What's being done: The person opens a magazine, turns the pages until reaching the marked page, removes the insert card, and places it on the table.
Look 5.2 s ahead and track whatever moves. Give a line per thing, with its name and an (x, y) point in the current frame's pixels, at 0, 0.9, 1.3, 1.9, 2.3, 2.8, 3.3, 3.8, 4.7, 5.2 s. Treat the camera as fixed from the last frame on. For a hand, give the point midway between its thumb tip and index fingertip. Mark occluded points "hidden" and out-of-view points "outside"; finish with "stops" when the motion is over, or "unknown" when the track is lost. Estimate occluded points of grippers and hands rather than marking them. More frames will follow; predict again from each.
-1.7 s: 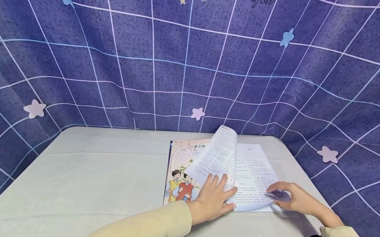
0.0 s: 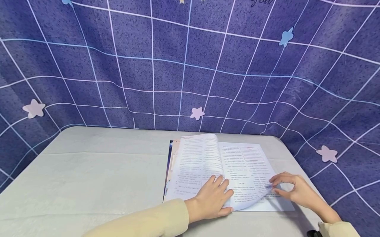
left hand: (228, 200) (231, 201) (232, 201) (232, 199) (232, 197) (236, 193) (239, 192) (237, 193) (236, 194) unknown
right hand: (268, 190) (267, 183) (267, 181) (267, 180) (269, 176) (272, 169) (272, 170) (267, 178) (263, 195) (263, 200)

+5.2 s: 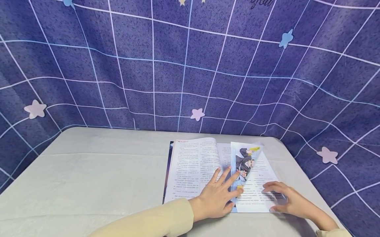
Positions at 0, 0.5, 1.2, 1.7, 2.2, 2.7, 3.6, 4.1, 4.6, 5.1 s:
right hand: (263, 201) (262, 204) (263, 204) (266, 202) (268, 201) (272, 200) (271, 193) (269, 188) (269, 184) (268, 181)

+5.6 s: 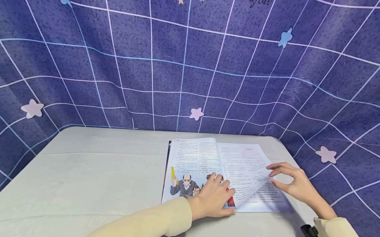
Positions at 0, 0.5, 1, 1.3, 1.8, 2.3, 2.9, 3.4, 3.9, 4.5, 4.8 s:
left hand: (231, 202) (231, 201) (230, 200) (229, 199) (233, 195) (235, 192) (237, 194) (235, 195) stops
right hand: (266, 179) (266, 179) (267, 176) (268, 171) (271, 167) (270, 169) (266, 177) (262, 186) (260, 192) (260, 199) (259, 201)

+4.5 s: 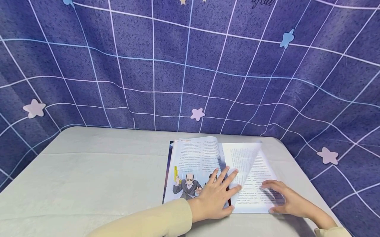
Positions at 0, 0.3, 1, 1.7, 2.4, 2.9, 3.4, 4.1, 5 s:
right hand: (261, 200) (261, 202) (261, 203) (263, 204) (265, 199) (269, 199) (269, 195) (269, 189) (267, 182)

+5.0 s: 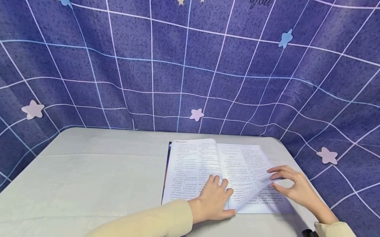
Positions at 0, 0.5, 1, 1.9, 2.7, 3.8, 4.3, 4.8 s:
left hand: (230, 202) (231, 201) (230, 199) (234, 196) (236, 192) (234, 196) stops
right hand: (267, 182) (266, 180) (266, 179) (270, 168) (265, 177) (261, 195) (261, 202) (261, 204)

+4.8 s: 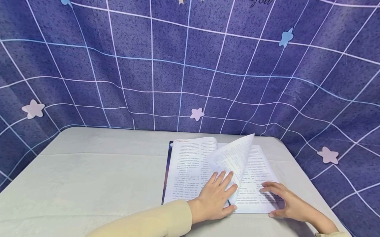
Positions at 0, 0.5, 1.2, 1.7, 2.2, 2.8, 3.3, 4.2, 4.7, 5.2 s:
right hand: (261, 204) (261, 204) (262, 203) (263, 201) (265, 200) (268, 200) (269, 198) (270, 192) (269, 187) (268, 182)

